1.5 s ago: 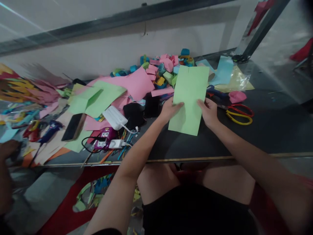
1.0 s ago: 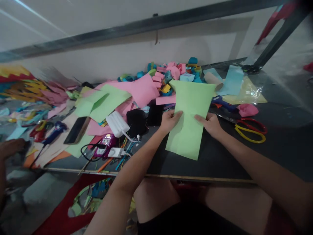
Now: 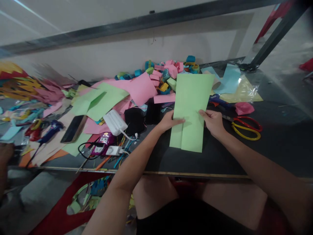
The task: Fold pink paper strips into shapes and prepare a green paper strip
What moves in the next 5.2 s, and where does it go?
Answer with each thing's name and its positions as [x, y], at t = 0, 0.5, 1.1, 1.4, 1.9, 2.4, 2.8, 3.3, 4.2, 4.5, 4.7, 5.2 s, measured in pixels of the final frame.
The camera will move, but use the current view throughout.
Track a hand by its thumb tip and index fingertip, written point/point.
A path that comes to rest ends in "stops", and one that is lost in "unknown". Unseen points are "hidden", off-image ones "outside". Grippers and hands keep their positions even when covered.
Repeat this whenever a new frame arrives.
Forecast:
light green paper sheet: [191, 112] [189, 108] [190, 104] [184, 103] [180, 104] [181, 103] [180, 103] [188, 109] [211, 116] [201, 120] [199, 118] [200, 125]
left hand: [186, 121]/[183, 114] [185, 119]/[180, 110] [184, 117]/[180, 109] [182, 114]/[176, 107] [180, 112]/[174, 106] [180, 112]/[175, 106] [180, 111]/[173, 106] [181, 118]/[179, 107] [189, 132]/[188, 116] [182, 139]/[184, 139] [180, 134]/[183, 135] [182, 140]/[183, 143]
right hand: [198, 110]/[196, 114] [196, 111]/[199, 122] [197, 111]/[199, 122] [200, 108]/[200, 113] [197, 114]/[201, 112] [198, 119]/[208, 120] [196, 112]/[213, 119] [201, 113]/[212, 104] [215, 126]/[206, 127] [212, 130]/[204, 129] [203, 135]/[198, 132] [185, 139]/[185, 145]

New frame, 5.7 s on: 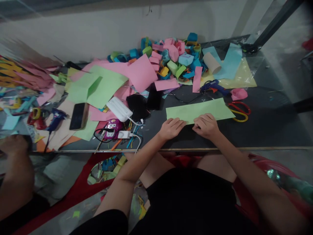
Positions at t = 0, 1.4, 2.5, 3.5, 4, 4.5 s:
light green paper sheet: [198, 111] [192, 109] [205, 133] [187, 115] [189, 114] [192, 114]
left hand: [185, 126]/[187, 125] [183, 127]/[184, 125] [192, 125]/[195, 118] [183, 103]/[185, 104] stops
right hand: [197, 122]/[196, 128] [200, 119]/[200, 122] [213, 124]/[208, 126] [190, 103]/[187, 101] [199, 102]/[198, 102] [218, 102]/[219, 101]

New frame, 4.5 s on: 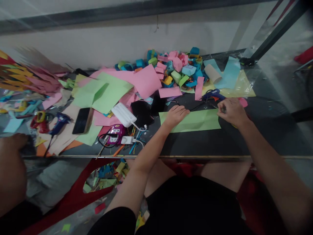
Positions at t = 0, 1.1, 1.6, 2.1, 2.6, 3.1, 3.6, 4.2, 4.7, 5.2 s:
light green paper sheet: [194, 121] [193, 117] [196, 104] [190, 116] [201, 115] [197, 116] [197, 116] [196, 118] [195, 115] [191, 115]
left hand: [186, 112]/[188, 112] [186, 107]/[191, 105] [208, 116]/[213, 117] [197, 133]/[196, 138] [197, 133]/[198, 133] [192, 126]/[192, 125] [193, 127]/[193, 124] [191, 128]/[193, 123] [189, 122]/[189, 116] [202, 127]/[201, 122]
right hand: [220, 110]/[221, 109] [224, 121]/[226, 119] [201, 130]/[201, 124] [205, 128]/[207, 121] [209, 121]/[205, 120] [205, 126]/[201, 124] [200, 126]/[200, 132] [217, 124]/[220, 131] [234, 127]/[238, 129] [205, 114]/[204, 122]

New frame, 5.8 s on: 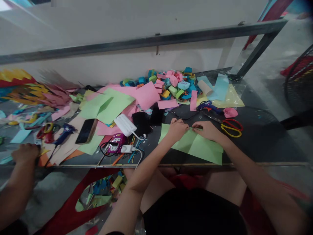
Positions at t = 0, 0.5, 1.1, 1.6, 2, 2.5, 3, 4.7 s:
light green paper sheet: [192, 143] [192, 136] [191, 136] [189, 134] [188, 136] [185, 136] [179, 125] [191, 139]
left hand: [187, 128]/[186, 130] [185, 125]/[187, 127] [187, 124]/[188, 126] [184, 124]/[186, 126] [182, 126]/[183, 127] [178, 126]/[180, 128] [169, 122]/[170, 123] [178, 117]/[174, 112]
right hand: [193, 130]/[192, 129] [196, 126]/[196, 120] [198, 125]/[198, 119] [199, 125]/[200, 121] [202, 127]/[203, 124] [210, 125]/[212, 123] [216, 120]/[219, 115] [204, 130]/[204, 129]

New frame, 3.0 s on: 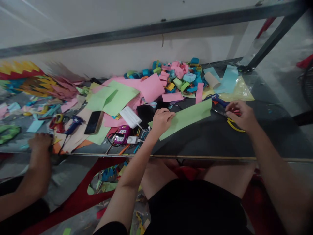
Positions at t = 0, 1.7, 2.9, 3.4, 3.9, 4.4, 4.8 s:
light green paper sheet: [184, 118] [196, 133] [193, 139] [198, 145] [200, 150] [197, 148] [196, 147]
left hand: [174, 114]/[175, 115] [183, 110]/[179, 105] [182, 112]/[181, 107] [187, 113]/[188, 112] [187, 114]/[188, 113] [191, 111]/[188, 111] [192, 112]/[189, 111]
right hand: [223, 113]/[227, 108] [210, 124]/[210, 123] [193, 110]/[192, 111] [191, 110]/[190, 113] stops

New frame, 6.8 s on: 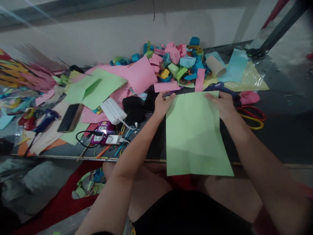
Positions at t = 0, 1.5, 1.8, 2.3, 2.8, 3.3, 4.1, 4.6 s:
light green paper sheet: [195, 133] [193, 132] [192, 128] [192, 126] stops
left hand: [174, 93]/[171, 93] [174, 95]/[167, 104] [170, 95]/[166, 103] [169, 94]/[166, 103] [169, 95]/[166, 104] [169, 95]/[166, 104] [169, 94]/[166, 104] [175, 97]/[168, 105]
right hand: [203, 93]/[207, 96] [212, 89]/[219, 102] [210, 88]/[219, 102] [210, 88]/[217, 102] [210, 89]/[217, 102] [210, 89]/[218, 103] [211, 89]/[218, 103] [214, 89]/[221, 101]

